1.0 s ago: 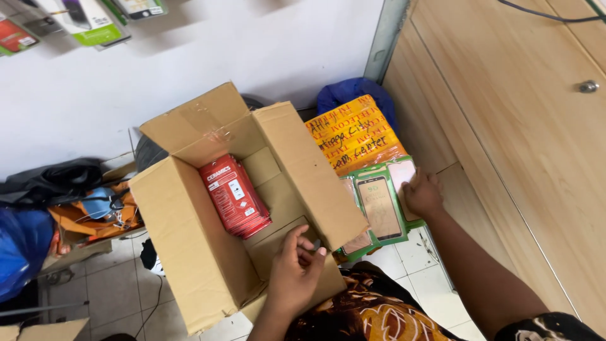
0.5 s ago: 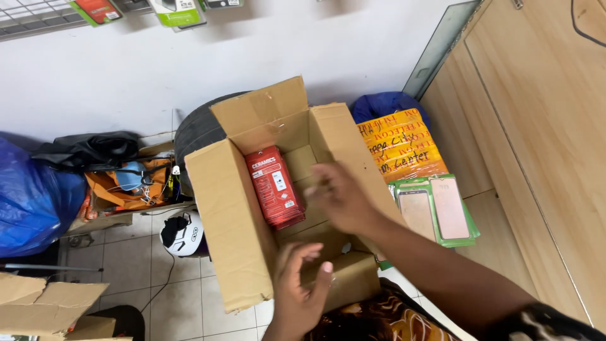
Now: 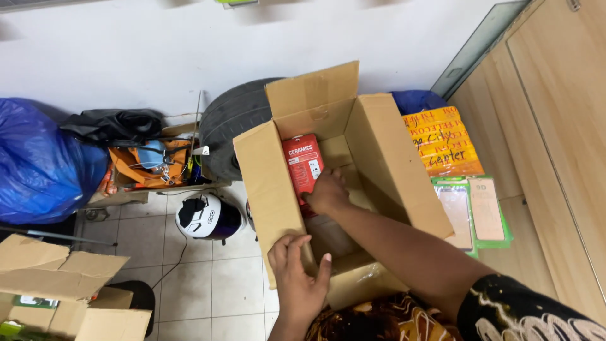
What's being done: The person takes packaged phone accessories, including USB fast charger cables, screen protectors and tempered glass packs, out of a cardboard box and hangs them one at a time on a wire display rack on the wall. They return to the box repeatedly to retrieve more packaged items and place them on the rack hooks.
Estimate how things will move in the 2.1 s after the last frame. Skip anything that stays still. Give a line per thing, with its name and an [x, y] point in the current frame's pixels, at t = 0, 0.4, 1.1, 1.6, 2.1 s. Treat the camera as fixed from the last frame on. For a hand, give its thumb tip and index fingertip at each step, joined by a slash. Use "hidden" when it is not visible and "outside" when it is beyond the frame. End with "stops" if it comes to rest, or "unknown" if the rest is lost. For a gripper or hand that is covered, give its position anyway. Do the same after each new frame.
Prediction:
red Ceramics screen protector pack: [306, 170] [310, 174] [340, 236] [348, 244] [351, 243]
left hand: [327, 257]/[308, 236] [322, 256]/[302, 231] [353, 255]/[325, 201] [347, 261]/[336, 212] [349, 259]/[331, 210]
right hand: [302, 198]/[328, 175] [322, 179]/[331, 170] [363, 277]/[378, 215] [392, 236]/[379, 229] [366, 251]/[360, 244]

